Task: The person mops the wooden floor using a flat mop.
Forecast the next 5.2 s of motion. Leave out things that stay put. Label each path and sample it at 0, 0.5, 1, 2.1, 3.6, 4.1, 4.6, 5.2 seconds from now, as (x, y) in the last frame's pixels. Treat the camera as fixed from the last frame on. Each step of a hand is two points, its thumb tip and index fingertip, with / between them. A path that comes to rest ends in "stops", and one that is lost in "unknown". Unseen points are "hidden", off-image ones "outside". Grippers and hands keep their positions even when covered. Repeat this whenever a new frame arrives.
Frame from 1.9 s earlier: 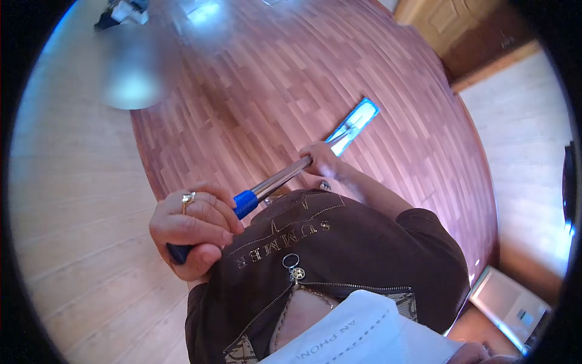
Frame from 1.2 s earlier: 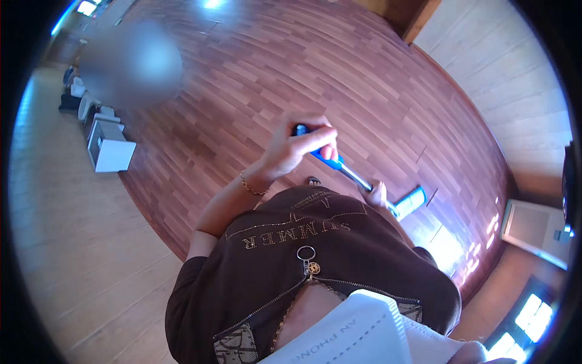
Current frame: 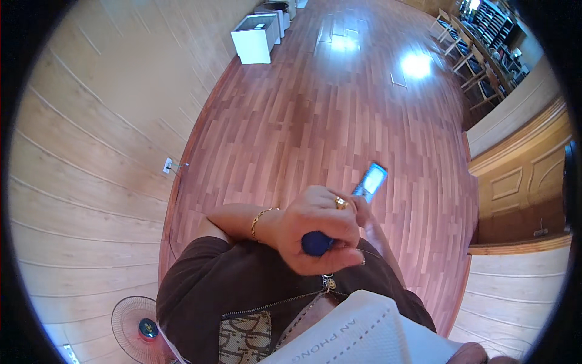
blue flat mop with metal handle: (362, 194) (329, 186) (338, 196) (243, 234) (309, 211) (312, 192) (291, 151) (257, 120)
left hand: (348, 259)/(347, 249) (378, 234)/(383, 223) (338, 196)/(334, 194) (247, 234)/(247, 234) (317, 204)/(314, 202) (315, 191)/(313, 190) (283, 143)/(282, 142) (251, 127)/(250, 126)
right hand: (340, 213)/(340, 207) (350, 199)/(352, 181) (386, 261)/(401, 246) (297, 215)/(294, 208) (327, 298)/(333, 286) (370, 260)/(372, 250) (330, 176)/(333, 175) (273, 133)/(280, 131)

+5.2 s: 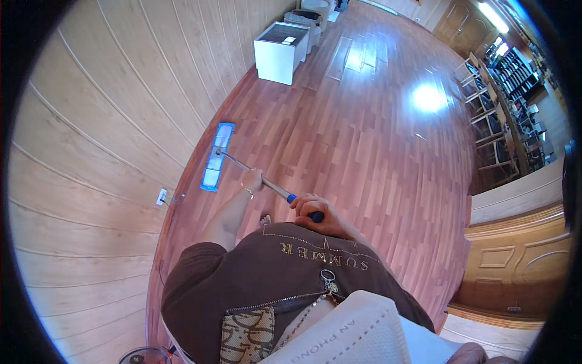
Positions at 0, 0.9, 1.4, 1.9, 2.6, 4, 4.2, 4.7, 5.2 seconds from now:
blue flat mop with metal handle: (268, 183) (387, 271) (380, 258) (323, 174) (259, 131) (251, 99) (253, 101) (285, 122) (339, 231)
left hand: (258, 181)/(257, 179) (371, 275)/(370, 266) (367, 257)/(364, 253) (323, 182)/(322, 181) (269, 136)/(269, 133) (248, 89)/(244, 84) (242, 94)/(239, 85) (240, 122)/(240, 111) (296, 216)/(303, 202)
right hand: (293, 226)/(302, 223) (429, 360)/(441, 337) (420, 346)/(430, 326) (345, 219)/(350, 207) (262, 153)/(265, 148) (247, 123)/(251, 119) (254, 126)/(253, 124) (285, 140)/(289, 141) (331, 229)/(334, 237)

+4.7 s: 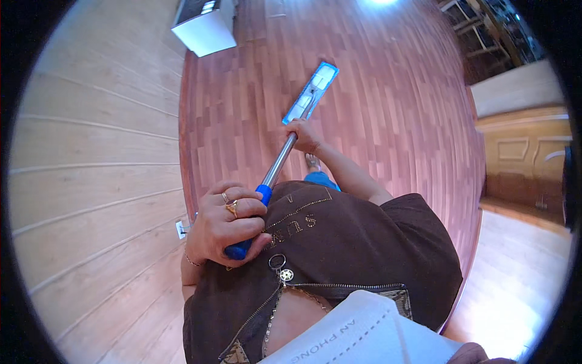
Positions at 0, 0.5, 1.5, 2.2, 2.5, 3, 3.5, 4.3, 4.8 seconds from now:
blue flat mop with metal handle: (289, 144) (392, 245) (390, 226) (413, 118) (387, 93) (379, 76) (382, 50) (359, 30) (316, 4)
left hand: (267, 235)/(260, 228) (378, 311)/(381, 303) (392, 214)/(394, 209) (434, 138)/(434, 129) (433, 139)/(427, 126) (407, 111)/(397, 91) (361, 24)/(352, 20) outside outside
right hand: (286, 139)/(292, 138) (373, 216)/(377, 222) (379, 223)/(381, 228) (390, 121)/(396, 125) (360, 96)/(363, 100) (352, 87)/(359, 90) (377, 72)/(385, 76) (366, 57)/(368, 58) (317, 36)/(318, 34)

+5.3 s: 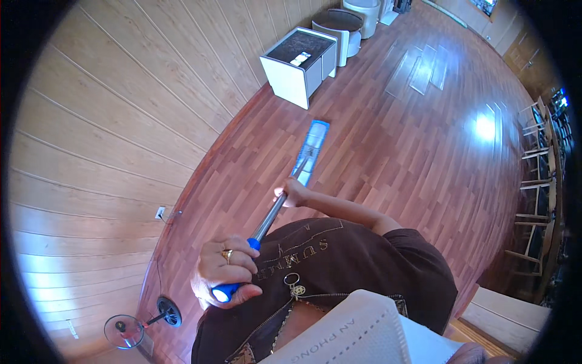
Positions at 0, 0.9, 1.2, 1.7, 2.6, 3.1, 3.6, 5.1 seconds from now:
blue flat mop with metal handle: (280, 201) (342, 166) (374, 175) (391, 229) (356, 258) (344, 222) (300, 199) (382, 195)
left hand: (264, 293)/(247, 280) (328, 221)/(320, 214) (351, 210)/(350, 207) (357, 236)/(356, 234) (337, 255)/(336, 250) (292, 265)/(286, 257) (284, 282)/(267, 271) (313, 141)/(314, 139)
right hand: (279, 201)/(286, 197) (335, 166)/(342, 164) (371, 176)/(373, 177) (387, 225)/(389, 227) (363, 259)/(364, 261) (345, 216)/(350, 217) (295, 197)/(300, 195) (376, 214)/(382, 217)

